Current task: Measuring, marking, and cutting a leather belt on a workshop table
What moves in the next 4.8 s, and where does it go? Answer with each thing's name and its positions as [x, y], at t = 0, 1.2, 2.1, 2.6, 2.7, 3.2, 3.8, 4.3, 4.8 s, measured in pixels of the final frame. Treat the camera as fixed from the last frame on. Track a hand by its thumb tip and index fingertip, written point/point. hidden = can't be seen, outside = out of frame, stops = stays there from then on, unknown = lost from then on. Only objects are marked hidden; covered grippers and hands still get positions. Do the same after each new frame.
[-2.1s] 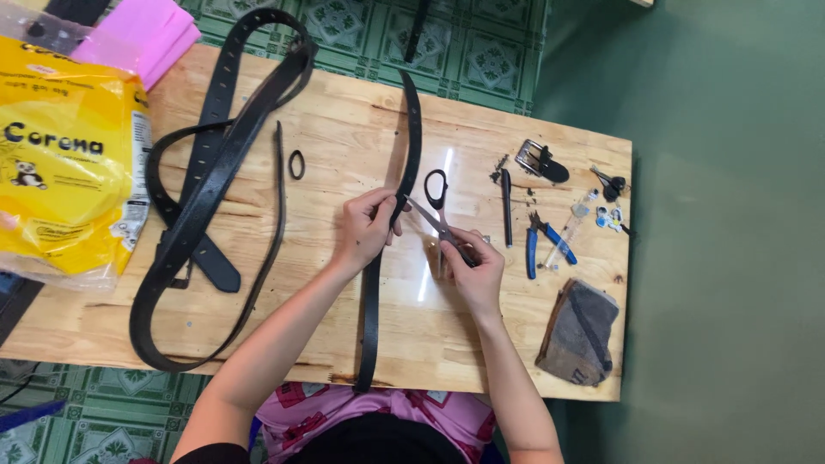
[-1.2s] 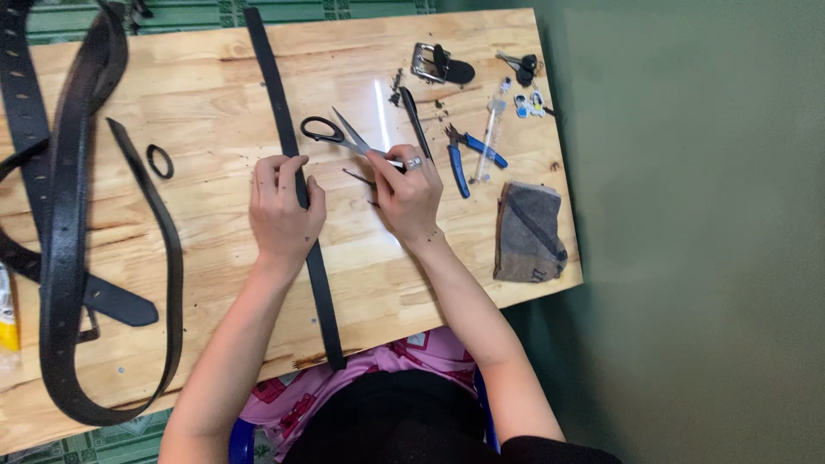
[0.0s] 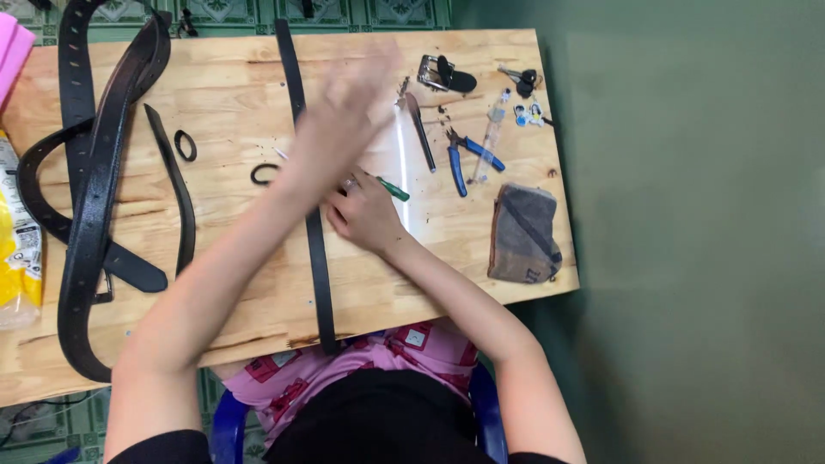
black leather strap without buckle: [313, 217] [313, 217] [313, 217] [304, 191] [308, 194] [295, 183] [291, 173] [282, 182] [285, 186]
black-handled scissors: [273, 175] [264, 169] [269, 168] [302, 177] [306, 176] [354, 150] [344, 144] [333, 137] [324, 146]
left hand: [341, 118]/[402, 106] [343, 227]/[351, 136] [341, 195]/[338, 178] [320, 248]/[291, 229] [321, 253]/[302, 239] [305, 191]/[285, 146] [297, 131]/[293, 112] [271, 114]/[278, 115] [271, 121]/[283, 115]
right hand: [330, 200]/[332, 200] [323, 212]/[323, 198] [319, 201]/[316, 189] [323, 194]/[313, 181] [325, 195]/[316, 177] [359, 169]/[355, 152] [354, 164]/[349, 156] [347, 153]/[343, 142] [336, 162]/[331, 146]

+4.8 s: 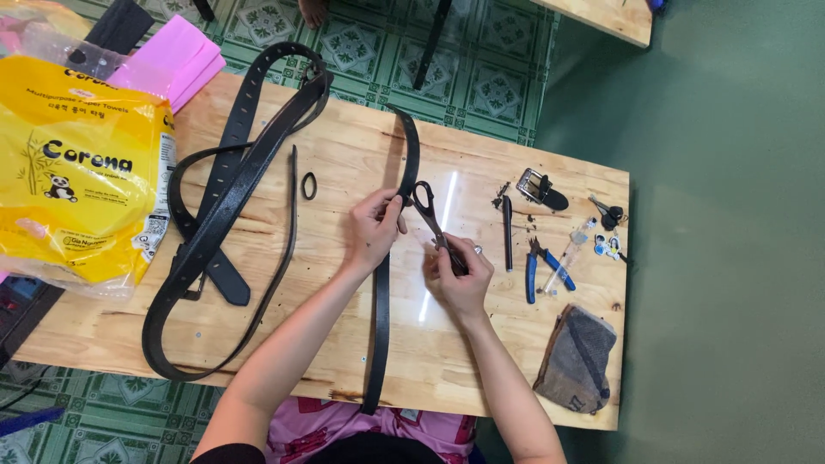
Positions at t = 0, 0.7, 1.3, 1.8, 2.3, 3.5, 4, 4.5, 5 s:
black leather strap without buckle: [385, 251] [384, 252] [383, 257] [384, 262] [383, 269] [382, 269] [382, 270] [382, 272] [387, 265]
black-handled scissors: [436, 232] [440, 230] [440, 229] [449, 230] [448, 243] [439, 241] [438, 243] [446, 250] [440, 250]
left hand: [397, 196]/[409, 194] [403, 195]/[408, 198] [394, 193]/[403, 209] [414, 206]/[408, 196] [405, 208]/[411, 203] [407, 213]/[416, 200] [411, 218]/[420, 205] [407, 214]/[422, 205] [401, 217]/[412, 204]
right hand: [440, 248]/[443, 234] [445, 247]/[447, 235] [444, 249]/[446, 235] [448, 252]/[452, 239] [452, 256]/[453, 247] [442, 256]/[444, 248] [444, 259]/[445, 251] [444, 262]/[451, 257] [441, 262]/[441, 255]

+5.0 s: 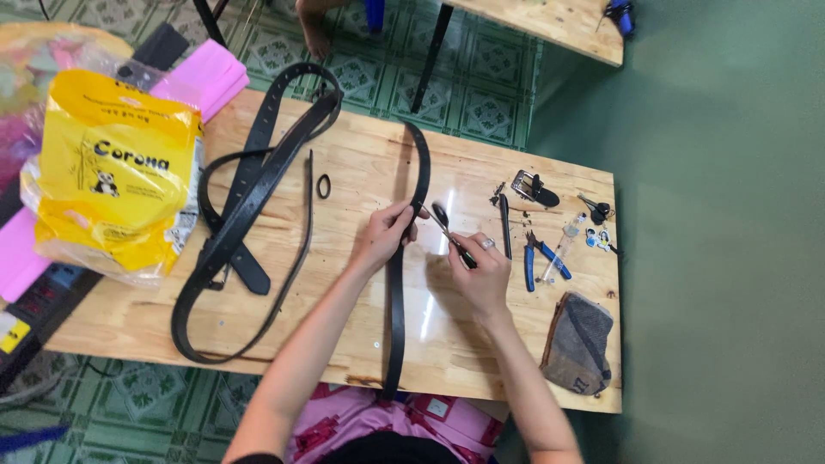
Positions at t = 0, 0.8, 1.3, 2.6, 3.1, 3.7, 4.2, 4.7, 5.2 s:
black-handled scissors: [447, 232] [428, 214] [440, 213] [441, 208] [445, 207] [447, 202] [439, 193] [446, 212] [449, 211]
right hand: [448, 244]/[448, 237] [450, 219]/[437, 208] [446, 224]/[438, 215] [447, 218]/[439, 211] [449, 215]/[442, 208] [463, 221]/[458, 209] [449, 198]/[446, 200] [448, 215]/[453, 220] [451, 221]/[450, 208]

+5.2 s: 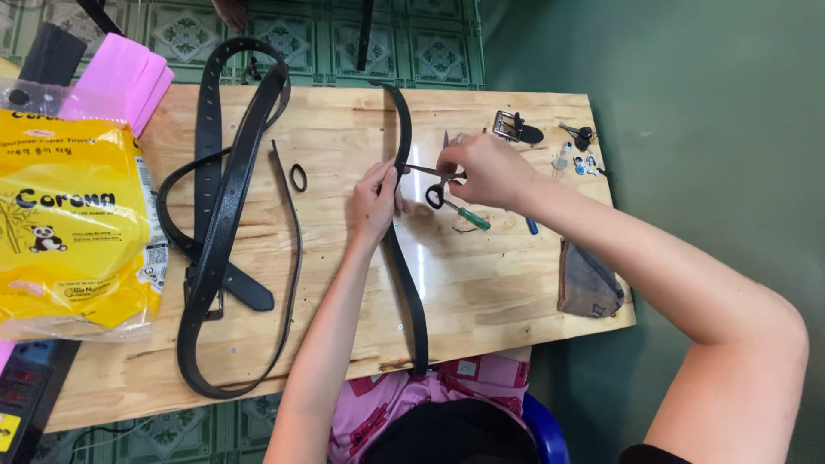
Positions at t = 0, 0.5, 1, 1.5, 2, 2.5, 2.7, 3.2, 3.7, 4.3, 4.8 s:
right hand: [451, 186]/[447, 172] [459, 163]/[452, 162] [448, 178]/[447, 176] [473, 181]/[449, 175] [459, 167]/[452, 161] [457, 178]/[461, 182] [453, 179]/[459, 185] [454, 182]/[456, 171] [469, 196]/[461, 179] [462, 182]/[448, 177] [464, 175]/[454, 168]

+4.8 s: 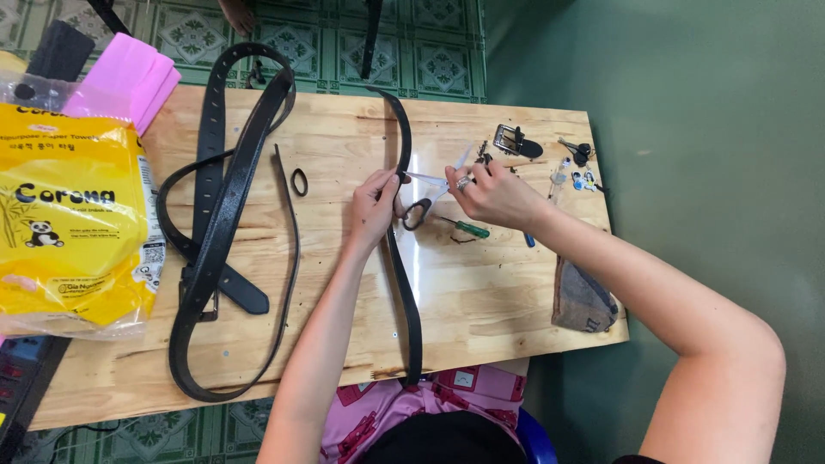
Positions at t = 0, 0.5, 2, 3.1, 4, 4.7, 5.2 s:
left hand: [395, 176]/[401, 163] [399, 177]/[403, 160] [398, 178]/[403, 163] [393, 170]/[399, 167] [386, 167]/[394, 166] [387, 169]/[397, 172] [378, 162]/[388, 166]
right hand: [466, 182]/[456, 174] [453, 182]/[451, 166] [467, 198]/[449, 168] [448, 182]/[463, 181] [448, 188]/[434, 183] [452, 186]/[439, 182] [441, 189]/[443, 168]

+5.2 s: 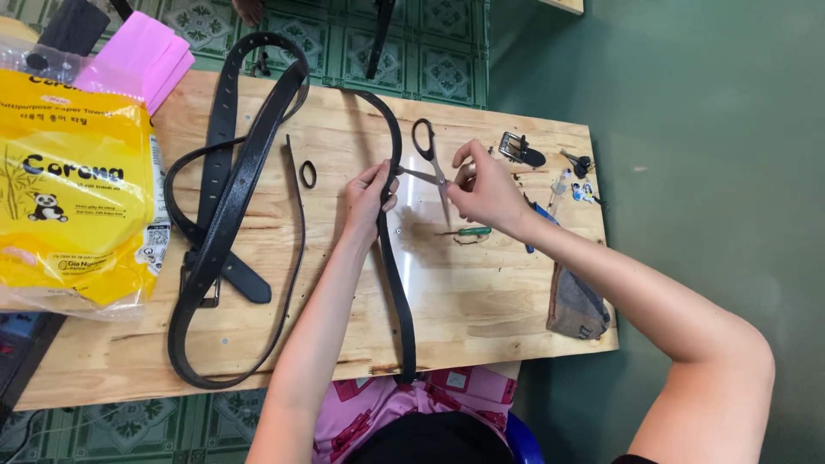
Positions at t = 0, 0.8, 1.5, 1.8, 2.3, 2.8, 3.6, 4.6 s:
right hand: [450, 190]/[453, 169] [458, 179]/[449, 171] [449, 191]/[444, 187] [449, 201]/[454, 174] [462, 182]/[449, 178] [443, 190]/[437, 201] [464, 176]/[450, 166] [457, 183]/[451, 171]

